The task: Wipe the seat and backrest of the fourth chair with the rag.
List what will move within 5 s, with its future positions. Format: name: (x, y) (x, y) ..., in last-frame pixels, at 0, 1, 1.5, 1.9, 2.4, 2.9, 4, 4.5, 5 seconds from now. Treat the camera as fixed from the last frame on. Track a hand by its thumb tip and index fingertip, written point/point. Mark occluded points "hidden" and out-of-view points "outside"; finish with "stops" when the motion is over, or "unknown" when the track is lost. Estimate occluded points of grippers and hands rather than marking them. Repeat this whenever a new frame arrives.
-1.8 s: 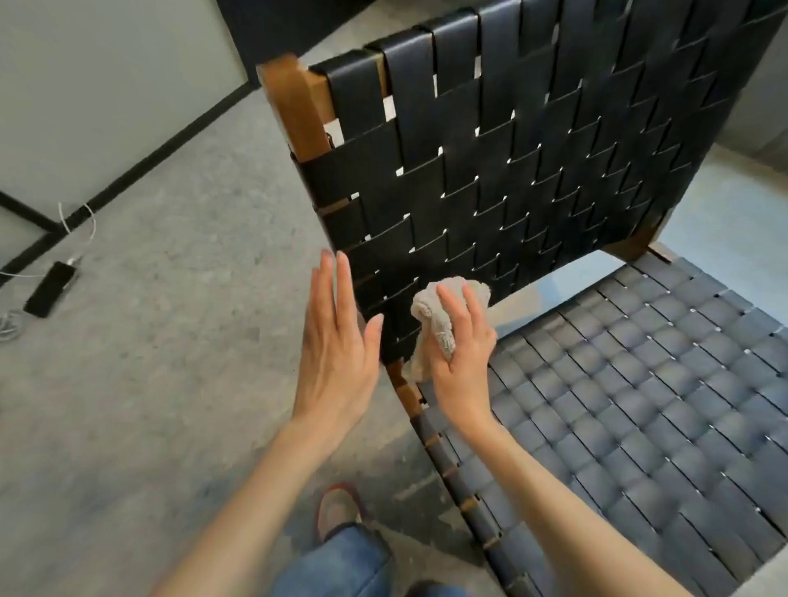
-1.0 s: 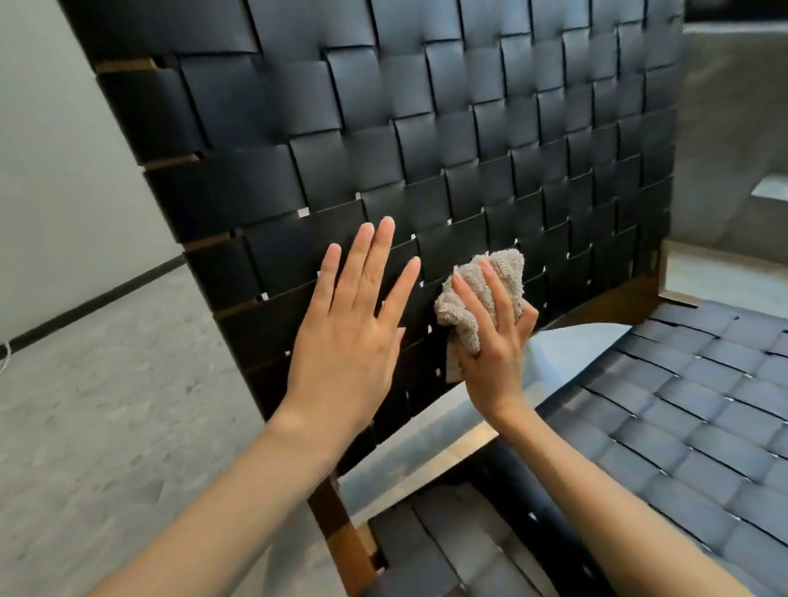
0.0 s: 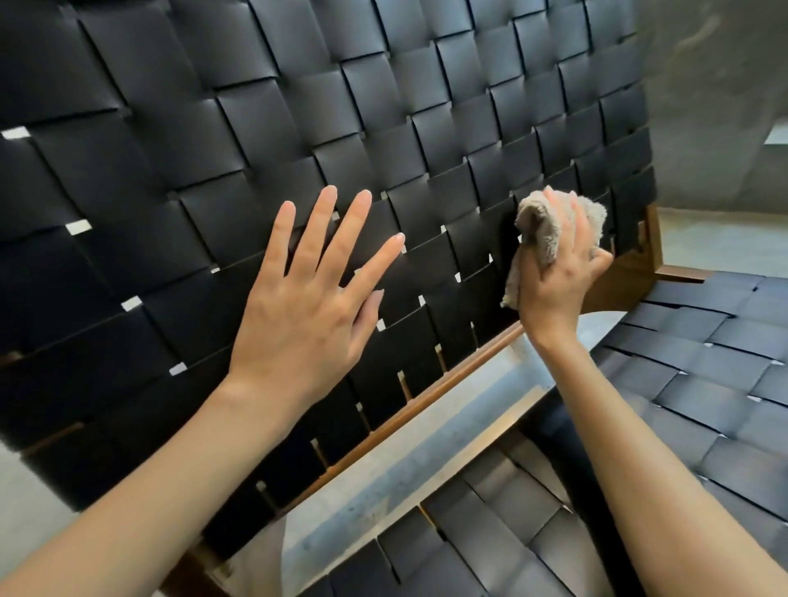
grey-beige fluffy rag: (552, 234) (258, 379) (429, 200) (131, 409) (178, 453) (270, 482) outside outside outside
left hand: (377, 287)/(393, 226) (122, 357)/(109, 256) (155, 380)/(99, 256) outside outside outside (87, 467)/(49, 411) outside/(26, 410) outside/(9, 561)
right hand: (527, 237)/(557, 195) (241, 417)/(203, 357) (428, 199)/(465, 150) (95, 468)/(61, 376) (166, 506)/(118, 416) (274, 551)/(212, 456) outside outside outside

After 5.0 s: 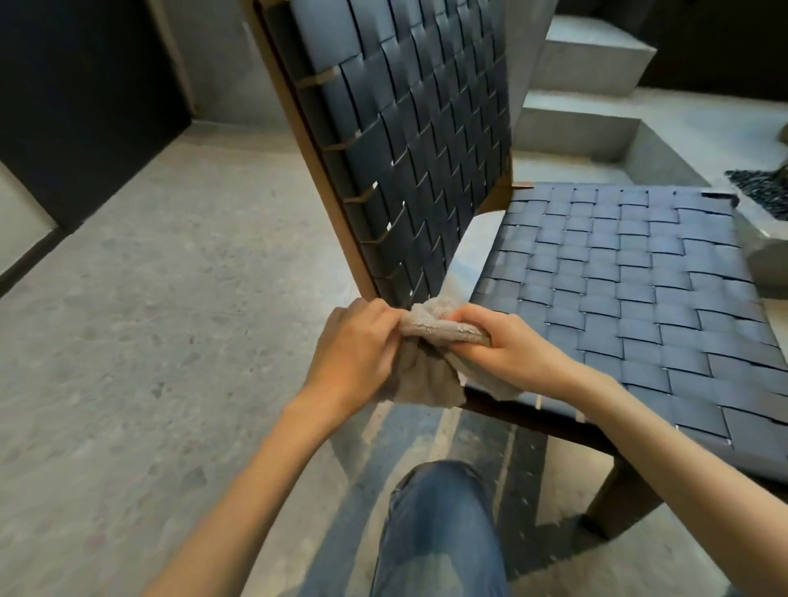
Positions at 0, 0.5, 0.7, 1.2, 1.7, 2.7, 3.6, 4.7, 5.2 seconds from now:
grey-beige fluffy rag: (431, 351) (364, 275) (355, 221) (295, 40) (365, 211) (423, 372) (737, 450) (740, 472) (632, 458)
left hand: (396, 324)/(406, 316) (310, 231)/(309, 224) (318, 187)/(305, 176) (259, 25)/outside (333, 213)/(332, 198) (425, 382)/(392, 365) (735, 477)/(754, 428) (719, 477)/outside (559, 433)/(624, 418)
right hand: (446, 343)/(443, 338) (398, 232)/(404, 223) (389, 187)/(390, 177) (309, 59)/(333, 5) (366, 219)/(380, 171) (451, 379)/(437, 350) outside (780, 476)/outside (644, 473)/(733, 487)

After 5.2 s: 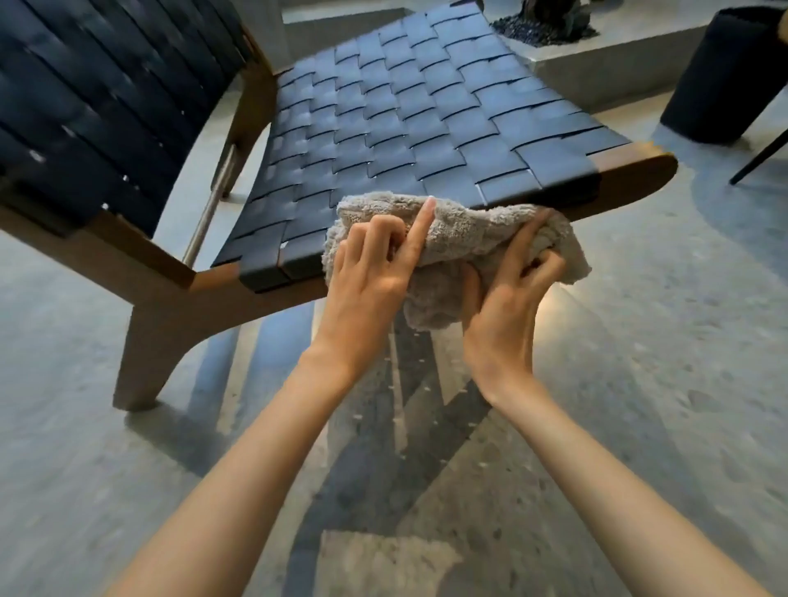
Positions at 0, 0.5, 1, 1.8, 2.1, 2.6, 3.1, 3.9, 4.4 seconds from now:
grey-beige fluffy rag: (449, 246) (283, 287) (426, 304) (488, 281) (493, 326) (498, 358) (494, 285) (234, 359) (140, 351)
left hand: (373, 270)/(414, 197) (236, 308)/(227, 248) (385, 326)/(372, 307) (488, 279)/(457, 250) (486, 323)/(475, 296) (497, 355)/(483, 337) (481, 269)/(478, 263) (194, 328)/(178, 324) (104, 306)/(61, 300)
right hand: (470, 258)/(550, 214) (304, 308)/(311, 268) (438, 325)/(466, 295) (497, 282)/(516, 243) (486, 338)/(502, 305) (506, 354)/(499, 324) (509, 277)/(528, 239) (255, 344)/(269, 296) (188, 331)/(220, 300)

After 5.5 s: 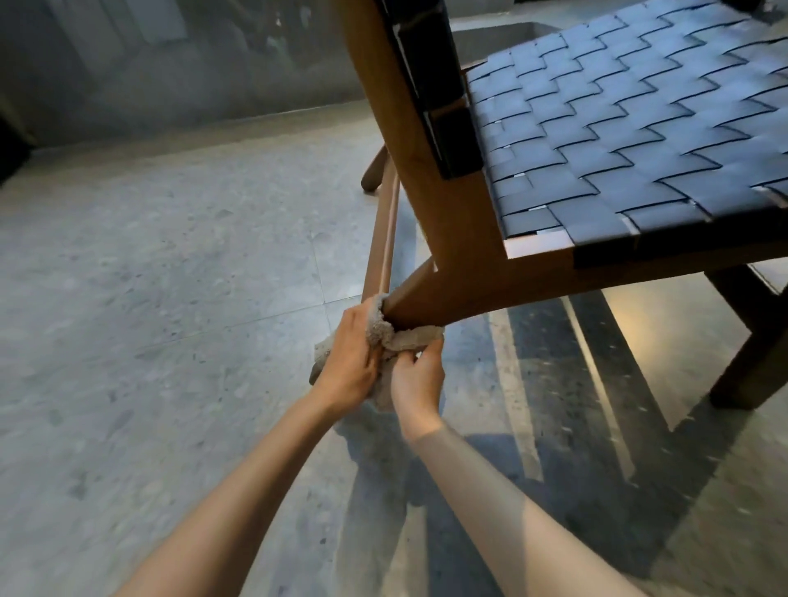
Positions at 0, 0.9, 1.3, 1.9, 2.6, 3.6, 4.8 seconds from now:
grey-beige fluffy rag: (382, 347) (368, 353) (464, 287) (465, 240) (475, 244) hidden outside
left hand: (392, 325)/(401, 309) (381, 341)/(370, 303) (446, 252)/(455, 249) (445, 218)/(426, 197) (439, 249)/(452, 255) unknown
right hand: (407, 341)/(419, 314) (405, 359)/(391, 351) (512, 276)/(530, 253) (482, 214)/(466, 206) (506, 238)/(490, 206) unknown

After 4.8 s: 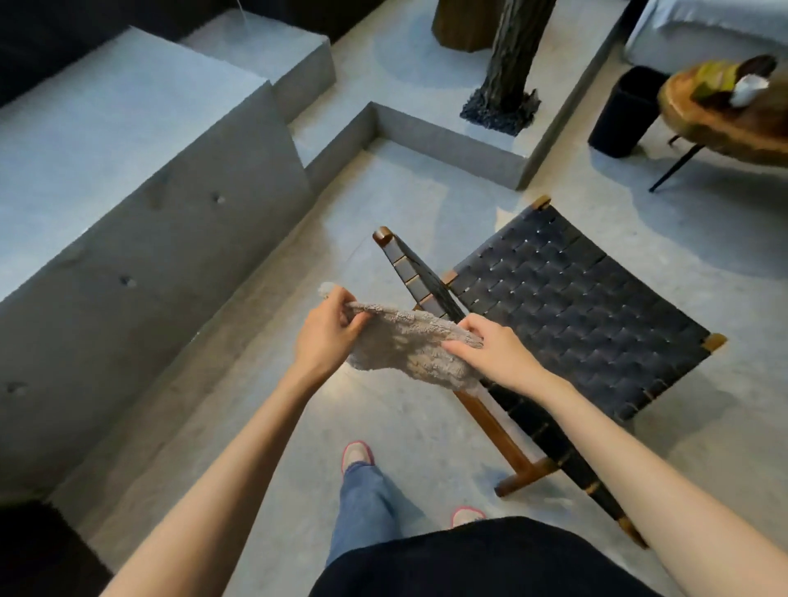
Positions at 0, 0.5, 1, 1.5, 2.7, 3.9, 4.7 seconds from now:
grey-beige fluffy rag: (406, 341) (390, 270) (401, 257) (401, 249) (635, 511) (547, 521) (464, 443)
left hand: (367, 310)/(353, 309) (365, 227)/(361, 222) (395, 235)/(405, 216) (384, 249)/(407, 236) (615, 515)/(650, 483) (515, 509)/(555, 497) (440, 446)/(467, 423)
right hand: (440, 342)/(450, 342) (416, 287)/(426, 285) (395, 261)/(420, 235) (393, 283)/(416, 251) (635, 573)/(670, 524) (556, 550)/(583, 537) (470, 450)/(482, 451)

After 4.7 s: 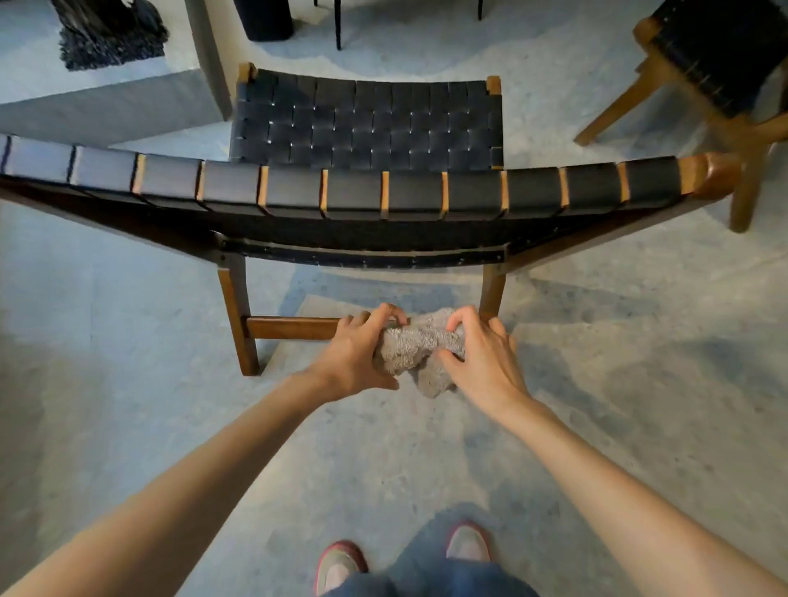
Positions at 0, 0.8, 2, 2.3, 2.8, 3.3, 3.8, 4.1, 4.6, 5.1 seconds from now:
grey-beige fluffy rag: (422, 347) (474, 314) (683, 187) (664, 188) (581, 232) (517, 266) (499, 274) (491, 274) (490, 277) (484, 327)
left hand: (402, 384)/(402, 322) (460, 331)/(451, 290) (642, 235)/(583, 203) (652, 217)/(600, 198) (594, 239)/(585, 205) (522, 268)/(521, 251) (495, 285)/(504, 267) (496, 281)/(483, 270) (489, 277)/(484, 268) (482, 334)/(481, 319)
right hand: (437, 347)/(450, 329) (465, 324)/(490, 301) (692, 193)/(739, 156) (700, 195)/(763, 141) (628, 234)/(602, 245) (542, 263)/(535, 287) (521, 277)/(522, 299) (514, 274)/(504, 282) (506, 277)/(502, 285) (493, 337)/(490, 347)

